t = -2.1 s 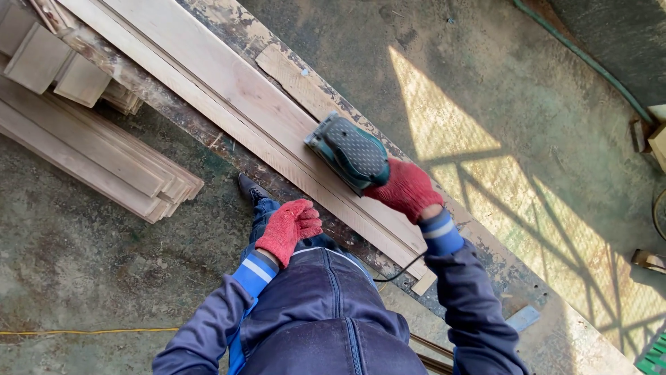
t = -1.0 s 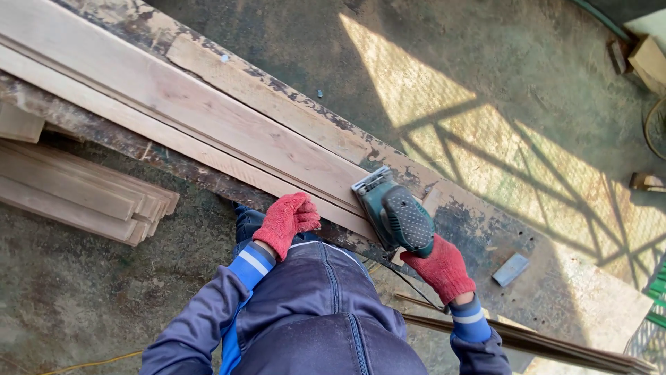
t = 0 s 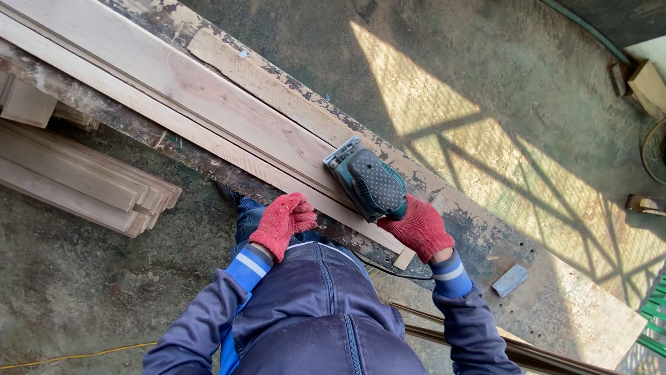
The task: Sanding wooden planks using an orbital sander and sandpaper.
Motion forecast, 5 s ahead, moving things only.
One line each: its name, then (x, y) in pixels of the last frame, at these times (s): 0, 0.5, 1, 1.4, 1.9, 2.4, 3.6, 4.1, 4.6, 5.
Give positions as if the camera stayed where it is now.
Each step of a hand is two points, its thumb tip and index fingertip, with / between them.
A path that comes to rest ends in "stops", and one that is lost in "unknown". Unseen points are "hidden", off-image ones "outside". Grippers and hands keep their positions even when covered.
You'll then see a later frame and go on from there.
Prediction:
teal orbital sander: (366, 181) (360, 178) (428, 210) (427, 206) (360, 176) (274, 141) (4, 28) outside outside (51, 84)
left hand: (299, 197)/(301, 198) (301, 197)/(302, 196) (306, 194)/(307, 194) (302, 196)/(304, 197) (272, 200)/(277, 200) (202, 200)/(210, 199) (128, 236)/(136, 230) (136, 275)/(144, 267) (124, 255)/(135, 247) (140, 253)/(149, 247)
right hand: (376, 219)/(392, 212) (367, 214)/(384, 204) (421, 247)/(440, 255) (419, 244)/(438, 254) (362, 211)/(387, 206) (280, 180)/(300, 187) (65, 70)/(83, 59) outside/(5, 57) (38, 86)/(51, 81) (106, 121)/(117, 114)

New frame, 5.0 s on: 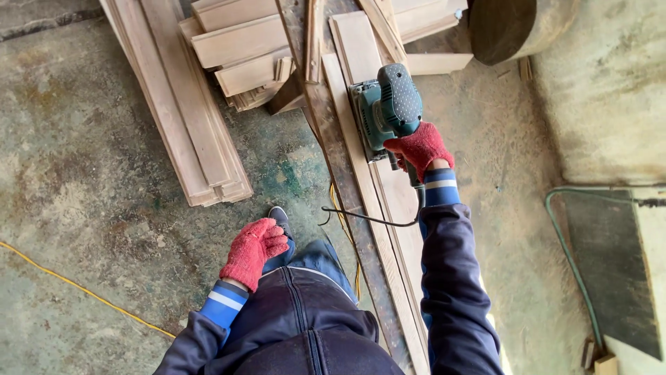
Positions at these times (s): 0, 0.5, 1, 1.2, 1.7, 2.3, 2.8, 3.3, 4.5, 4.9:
teal orbital sander: (387, 111) (408, 194) (454, 289) (464, 332) outside outside (440, 319) (429, 256) (393, 131) (409, 148)
left hand: (265, 224)/(271, 223) (288, 265)/(291, 265) (307, 302)/(309, 302) (318, 306)/(320, 305) (335, 312)/(336, 312) (339, 310)/(341, 312) (317, 301)/(320, 301) (288, 261)/(292, 260) (237, 228)/(243, 227) (218, 235)/(225, 234)
right hand: (389, 151)/(396, 152) (408, 231)/(413, 233) (448, 320)/(456, 323) (455, 366)/(462, 369) outside outside (429, 353)/(436, 367) (420, 288)/(430, 293) (384, 157)/(392, 162) (395, 169)/(407, 178)

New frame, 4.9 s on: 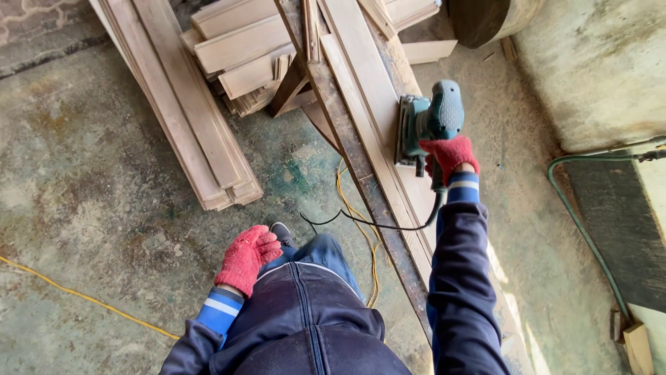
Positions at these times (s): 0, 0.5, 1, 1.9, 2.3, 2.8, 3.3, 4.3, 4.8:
teal orbital sander: (431, 123) (447, 204) (465, 294) outside outside outside stops
folded blue-grey sandpaper: outside outside outside outside outside outside outside (446, 270) (457, 281)
left hand: (257, 230)/(264, 229) (302, 255)/(306, 255) (321, 293)/(323, 292) (336, 300)/(337, 300) (341, 300)/(342, 301) (350, 302)/(349, 302) (360, 283)/(359, 284) (383, 99)/(379, 79) (375, 98)/(375, 77)
right hand: (420, 145)/(432, 152) (438, 226)/(446, 231) (455, 323)/(460, 328) outside outside outside outside (418, 244)/(439, 255) (430, 260)/(449, 271)

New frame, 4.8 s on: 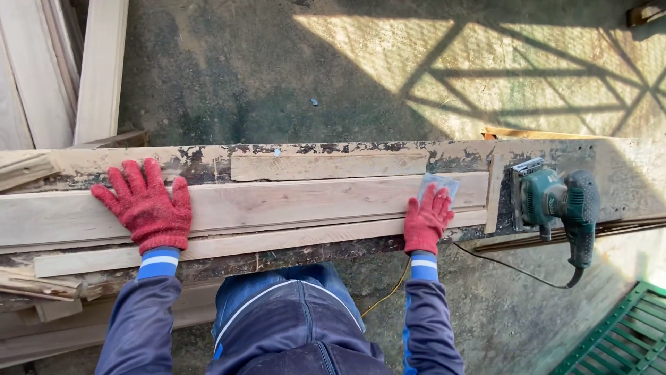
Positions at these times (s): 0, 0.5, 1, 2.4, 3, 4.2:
folded blue-grey sandpaper: (437, 191) (447, 186) (427, 184) (321, 208) (354, 205) (423, 202)
left hand: (180, 179)/(146, 161) (180, 179)/(147, 161) (179, 180)/(146, 162) (200, 174)/(176, 146) (280, 180)/(254, 144) (286, 175)/(256, 145)
right hand: (400, 199)/(424, 182) (414, 197)/(436, 180) (394, 206)/(413, 181) (305, 252)/(312, 208) (335, 244)/(348, 204) (396, 212)/(409, 197)

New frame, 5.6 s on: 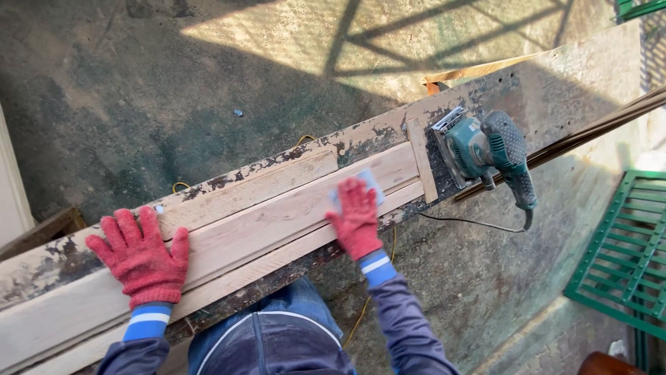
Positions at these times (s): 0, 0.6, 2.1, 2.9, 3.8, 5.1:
folded blue-grey sandpaper: (357, 191) (412, 152) (268, 224) (339, 177) (332, 201) (7, 297)
left hand: (184, 231)/(143, 210) (186, 228)/(145, 206) (189, 225)/(147, 206) (183, 224)/(137, 201) outside outside
right hand: (330, 211)/(352, 176) (387, 159)/(408, 139) (248, 265)/(248, 222) (317, 203)/(327, 171) (300, 199)/(318, 177) (15, 361)/(9, 310)

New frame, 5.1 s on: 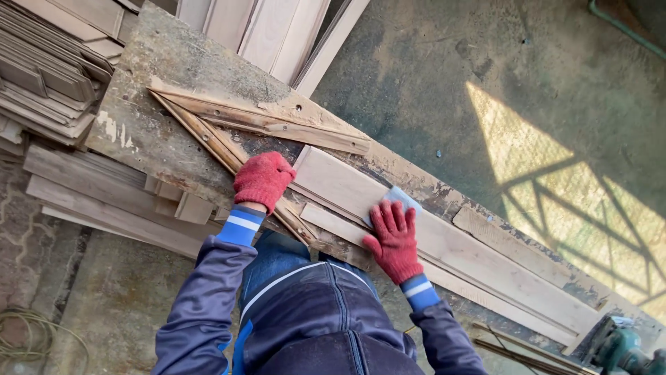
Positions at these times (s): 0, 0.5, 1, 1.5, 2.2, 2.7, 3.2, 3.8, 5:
folded blue-grey sandpaper: (398, 206) (356, 176) (353, 175) (353, 172) (363, 173) (358, 171) (365, 182) (415, 214) (397, 213)
right hand: (354, 241)/(367, 205) (327, 220)/(331, 177) (323, 219)/(326, 175) (323, 213)/(329, 174) (327, 210)/(340, 174) (320, 208)/(328, 173) (324, 228)/(334, 187) (371, 236)/(390, 207) (373, 233)/(380, 215)

